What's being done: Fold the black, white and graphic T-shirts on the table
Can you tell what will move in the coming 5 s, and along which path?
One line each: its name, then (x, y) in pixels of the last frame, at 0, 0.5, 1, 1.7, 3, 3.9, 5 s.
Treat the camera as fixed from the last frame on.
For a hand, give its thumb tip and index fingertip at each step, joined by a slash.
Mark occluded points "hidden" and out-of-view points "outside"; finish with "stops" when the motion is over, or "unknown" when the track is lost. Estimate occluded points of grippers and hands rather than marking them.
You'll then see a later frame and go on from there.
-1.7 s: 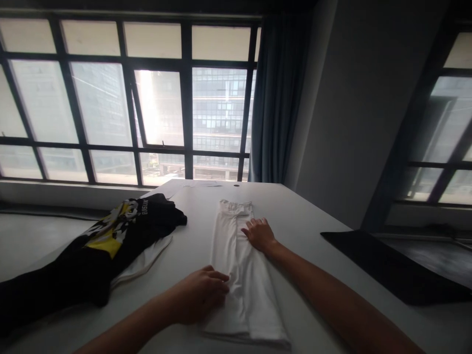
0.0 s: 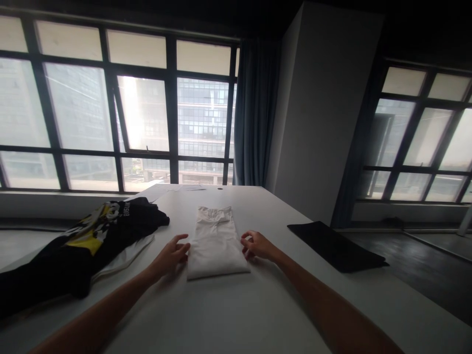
white T-shirt: (217, 246) (217, 244) (217, 240) (219, 261) (218, 260) (218, 253) (215, 255)
left hand: (196, 243)/(196, 242) (198, 248)/(201, 231) (200, 258)/(203, 246) (200, 258)/(197, 246) (199, 279)/(206, 257) (193, 230)/(197, 232) (220, 259)/(214, 242)
right hand: (237, 239)/(240, 241) (232, 247)/(230, 241) (233, 249)/(234, 237) (234, 256)/(236, 239) (245, 259)/(232, 249) (235, 231)/(233, 232) (217, 256)/(218, 242)

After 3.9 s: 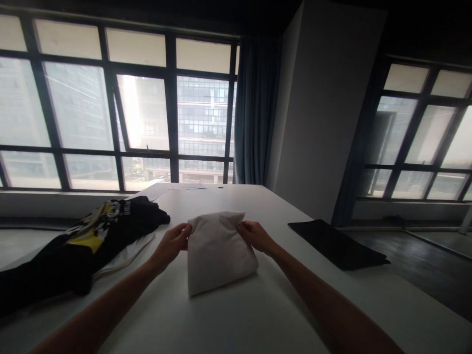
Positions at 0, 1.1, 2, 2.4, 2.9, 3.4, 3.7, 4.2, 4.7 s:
white T-shirt: (219, 252) (216, 254) (218, 241) (258, 214) (290, 211) (286, 215) stops
black T-shirt with yellow and white graphic: (103, 228) (103, 228) (103, 228) (103, 228) (103, 228) (103, 228) (104, 227) (114, 220) (218, 249)
left hand: (194, 228)/(198, 231) (221, 257)/(215, 241) (200, 250)/(200, 239) (202, 254)/(203, 246) (203, 255)/(204, 246) (200, 252)/(202, 245) (136, 224)/(125, 213) (142, 215)/(145, 219) (196, 274)/(204, 251)
right hand: (236, 229)/(234, 231) (218, 254)/(218, 241) (219, 257)/(217, 242) (249, 219)/(255, 216) (279, 211)/(286, 212) (291, 215)/(297, 213) (249, 230)/(250, 229) (246, 242)/(245, 237) (237, 244)/(234, 240)

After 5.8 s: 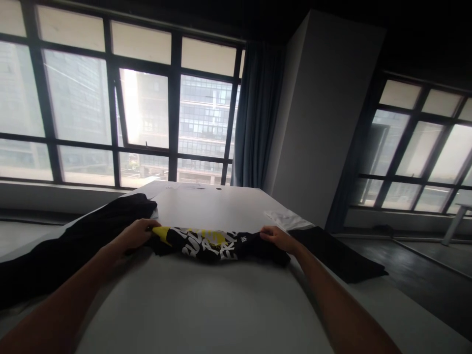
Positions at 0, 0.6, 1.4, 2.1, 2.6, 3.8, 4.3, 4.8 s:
black T-shirt with yellow and white graphic: (215, 245) (220, 252) (188, 268) (203, 247) (210, 240) (219, 236) (221, 242) (218, 250)
right hand: (258, 232)/(259, 236) (242, 253)/(239, 240) (232, 247)/(232, 252) (247, 244)/(244, 241) (243, 243)/(245, 238) (280, 233)/(284, 236) (262, 251)/(259, 240) (263, 252)/(261, 240)

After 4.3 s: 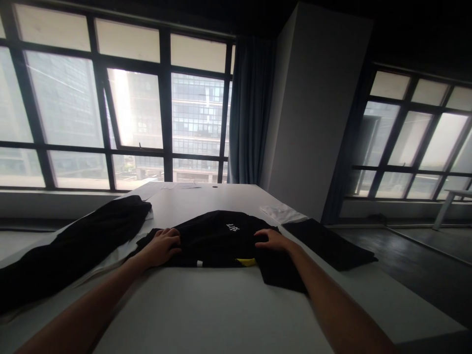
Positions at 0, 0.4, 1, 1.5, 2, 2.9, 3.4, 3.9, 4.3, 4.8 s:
black T-shirt with yellow and white graphic: (215, 240) (212, 248) (209, 271) (199, 276) (196, 274) (200, 276) (201, 259) (202, 258) (203, 253) (207, 241)
left hand: (184, 251)/(183, 248) (168, 257)/(165, 265) (163, 266)/(163, 257) (154, 244)/(157, 235) (147, 244)/(149, 243) (154, 243)/(158, 239) (151, 222)/(152, 221) (174, 237)/(167, 229) (177, 227)/(174, 220) (178, 220)/(180, 217)
right hand: (257, 247)/(254, 236) (257, 247)/(256, 235) (273, 272)/(276, 259) (237, 232)/(235, 229) (239, 236)/(240, 233) (242, 234)/(240, 231) (249, 208)/(248, 209) (230, 232)/(235, 219) (231, 220)/(238, 213) (236, 216)/(240, 211)

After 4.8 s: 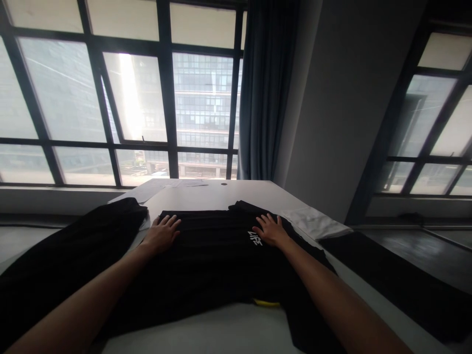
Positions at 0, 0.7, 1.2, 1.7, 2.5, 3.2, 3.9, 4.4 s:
black T-shirt with yellow and white graphic: (215, 261) (221, 267) (221, 269) (224, 291) (223, 261) (223, 284) (221, 285) (219, 286)
left hand: (178, 233)/(181, 228) (101, 337)/(127, 307) (106, 328)/(111, 318) (109, 298)/(113, 284) (126, 290)/(135, 268) (132, 294)/(134, 268) (131, 293)/(129, 283) (120, 300)/(123, 282)
right hand: (252, 227)/(256, 219) (344, 290)/(323, 279) (332, 315)/(325, 307) (332, 278)/(327, 273) (322, 266)/(312, 245) (308, 263)/(306, 249) (297, 252)/(293, 244) (301, 251)/(293, 244)

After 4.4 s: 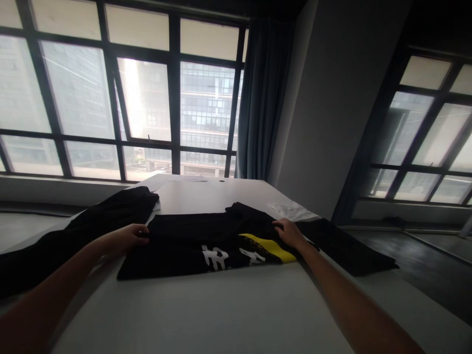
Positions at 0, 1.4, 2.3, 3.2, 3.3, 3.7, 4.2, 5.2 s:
black T-shirt with yellow and white graphic: (216, 244) (216, 247) (212, 241) (217, 245) (217, 246) (212, 251) (211, 255) (217, 249)
left hand: (152, 243)/(149, 237) (156, 249)/(155, 240) (168, 233)/(170, 231) (170, 257)/(173, 240) (172, 253)/(173, 241) (172, 219)/(171, 218) (170, 217)/(171, 217) (157, 236)/(160, 237)
right hand: (276, 226)/(272, 223) (274, 232)/(272, 224) (259, 221)/(258, 213) (274, 242)/(279, 233) (271, 238)/(281, 238) (250, 213)/(247, 208) (249, 210)/(243, 208) (271, 236)/(269, 234)

